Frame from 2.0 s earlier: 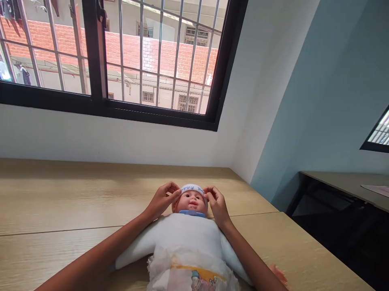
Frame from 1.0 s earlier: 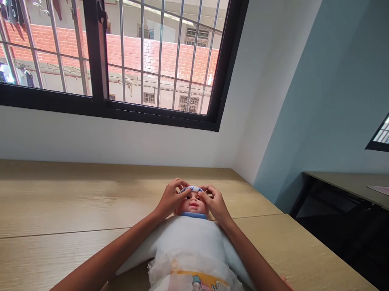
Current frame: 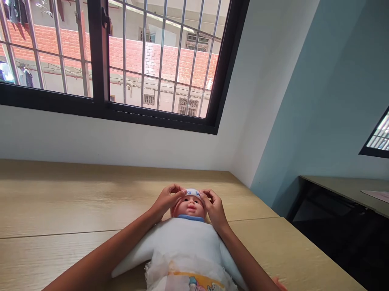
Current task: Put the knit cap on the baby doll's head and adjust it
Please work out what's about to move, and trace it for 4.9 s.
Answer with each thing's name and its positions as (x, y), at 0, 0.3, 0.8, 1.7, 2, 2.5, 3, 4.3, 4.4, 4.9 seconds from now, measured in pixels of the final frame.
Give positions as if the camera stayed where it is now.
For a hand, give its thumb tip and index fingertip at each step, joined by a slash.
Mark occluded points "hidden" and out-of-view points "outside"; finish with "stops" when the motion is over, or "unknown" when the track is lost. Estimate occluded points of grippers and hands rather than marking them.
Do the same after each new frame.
left hand: (187, 191)/(185, 195) (188, 196)/(185, 195) (188, 200)/(181, 201) (185, 193)/(180, 197) (186, 187)/(182, 193) (181, 187)/(178, 191) (184, 190)/(182, 194) (179, 191)/(177, 198) (180, 190)/(177, 197) (176, 188)/(176, 194)
right hand: (201, 192)/(199, 194) (202, 198)/(200, 198) (205, 203)/(203, 205) (203, 196)/(202, 199) (200, 188)/(199, 193) (207, 194)/(204, 190) (204, 195)/(201, 193) (204, 193)/(203, 202) (204, 192)/(202, 200) (206, 191)/(204, 195)

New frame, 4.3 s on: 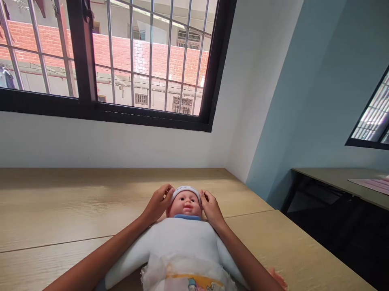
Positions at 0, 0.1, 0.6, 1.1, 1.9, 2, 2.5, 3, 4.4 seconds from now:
right hand: (199, 191)/(198, 200) (199, 190)/(198, 199) (201, 189)/(199, 193) (208, 186)/(201, 204) (202, 193)/(199, 194) (201, 195)/(197, 194) (199, 191)/(198, 196) (199, 194)/(194, 189) (199, 194)/(201, 193)

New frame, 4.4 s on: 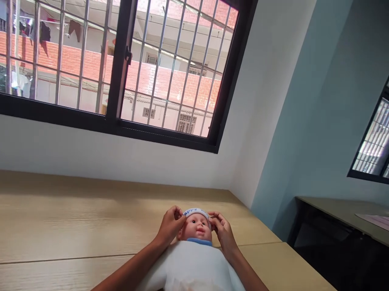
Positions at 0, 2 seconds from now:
baby doll in white outfit and diaper: (193, 267) (196, 278)
left hand: (184, 218)/(182, 217) (189, 204)/(198, 225)
right hand: (210, 217)/(211, 216) (181, 260)/(202, 259)

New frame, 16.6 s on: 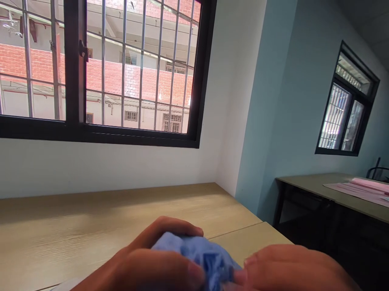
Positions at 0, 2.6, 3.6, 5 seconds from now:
blue and white knit cap: (194, 259) (182, 239) (181, 208) (187, 211)

